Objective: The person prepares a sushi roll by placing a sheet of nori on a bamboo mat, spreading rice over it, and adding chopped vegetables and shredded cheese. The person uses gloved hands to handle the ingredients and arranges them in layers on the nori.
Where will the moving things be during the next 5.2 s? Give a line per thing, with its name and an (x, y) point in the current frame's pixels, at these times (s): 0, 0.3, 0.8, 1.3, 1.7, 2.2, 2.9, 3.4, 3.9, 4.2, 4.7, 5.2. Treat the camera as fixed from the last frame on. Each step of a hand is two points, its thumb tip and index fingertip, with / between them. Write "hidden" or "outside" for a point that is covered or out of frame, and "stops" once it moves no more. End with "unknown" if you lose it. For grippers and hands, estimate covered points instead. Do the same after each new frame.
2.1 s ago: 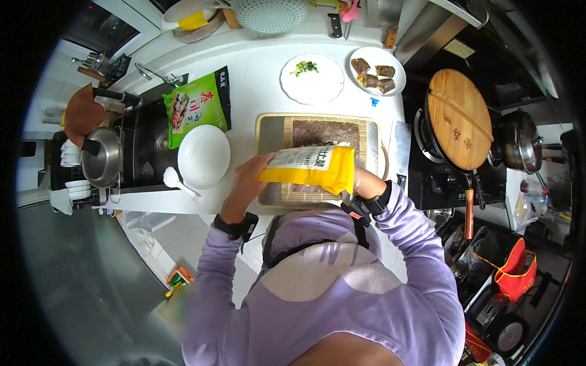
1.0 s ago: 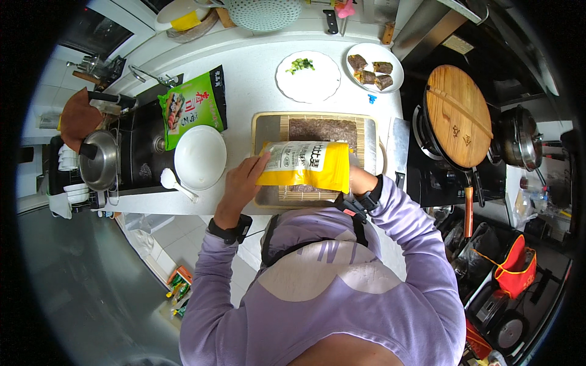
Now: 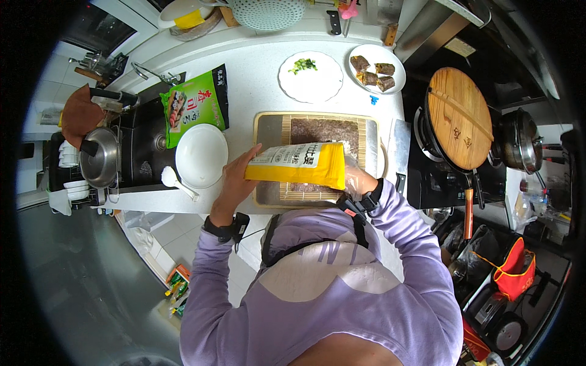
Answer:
yellow bag of pork floss: (298, 164) (288, 164) (268, 155) (226, 106) (232, 85) (248, 85) (250, 85) (247, 84) (251, 82) (256, 105) (269, 120) (218, 79)
small white plastic spoon: hidden hidden (334, 146) (347, 141) (337, 158) (333, 154) (341, 156) (342, 128) (351, 132) (352, 110) (305, 118) hidden
clump of orange pork floss: hidden hidden (321, 146) (336, 139) (327, 155) (324, 162) (326, 166) stops
left hand: (261, 172)/(259, 147) (255, 173)/(252, 151) (243, 170)/(238, 150) (215, 133)/(208, 128) (224, 102)/(225, 106) (245, 115)/(235, 108) (293, 155)/(291, 147) (231, 102)/(224, 101) (226, 87)/(224, 86) (219, 104)/(223, 99) (235, 116)/(239, 110) (198, 103)/(201, 99)
right hand: (328, 163)/(309, 157) (322, 163)/(313, 164) (356, 143)/(353, 158) (369, 145)/(363, 158) (351, 163)/(347, 169) (349, 165)/(346, 172) (358, 167)/(352, 161) (361, 146)/(358, 148) (368, 148)/(363, 152) (374, 139)/(373, 138) (313, 129)/(335, 124) (333, 175)/(339, 148)

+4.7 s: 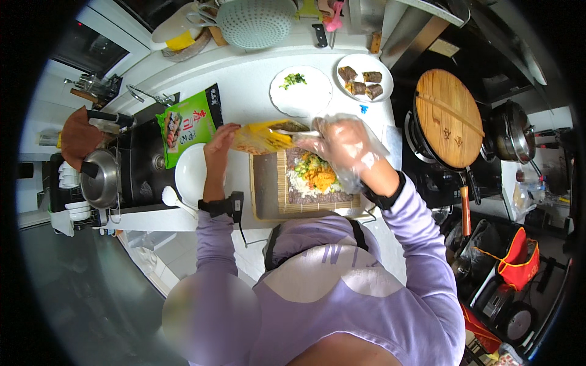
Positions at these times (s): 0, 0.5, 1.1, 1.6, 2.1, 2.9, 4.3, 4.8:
yellow bag of pork floss: (264, 137) (211, 99) (217, 117) stops
left hand: (230, 135)/(234, 128) (194, 123)/(196, 118) (210, 163)/(213, 159) (223, 167)/(226, 164) (224, 168)/(227, 165) (224, 172)/(228, 168) (229, 173)/(232, 169) (235, 170)/(238, 167)
right hand: (306, 144)/(326, 138) (329, 186)/(333, 160) (314, 182)/(310, 167) (331, 169)/(335, 160) (340, 178)/(341, 164) (313, 172)/(315, 167) (317, 185)/(315, 176) (327, 176)/(322, 163)

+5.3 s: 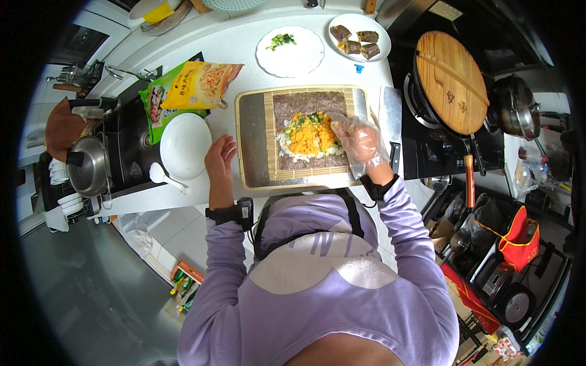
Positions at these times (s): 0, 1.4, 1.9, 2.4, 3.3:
right hand: (335, 130)/(339, 121) (348, 121)/(348, 120) (352, 139)/(355, 135) (342, 124)/(343, 121) (336, 125)/(340, 123)

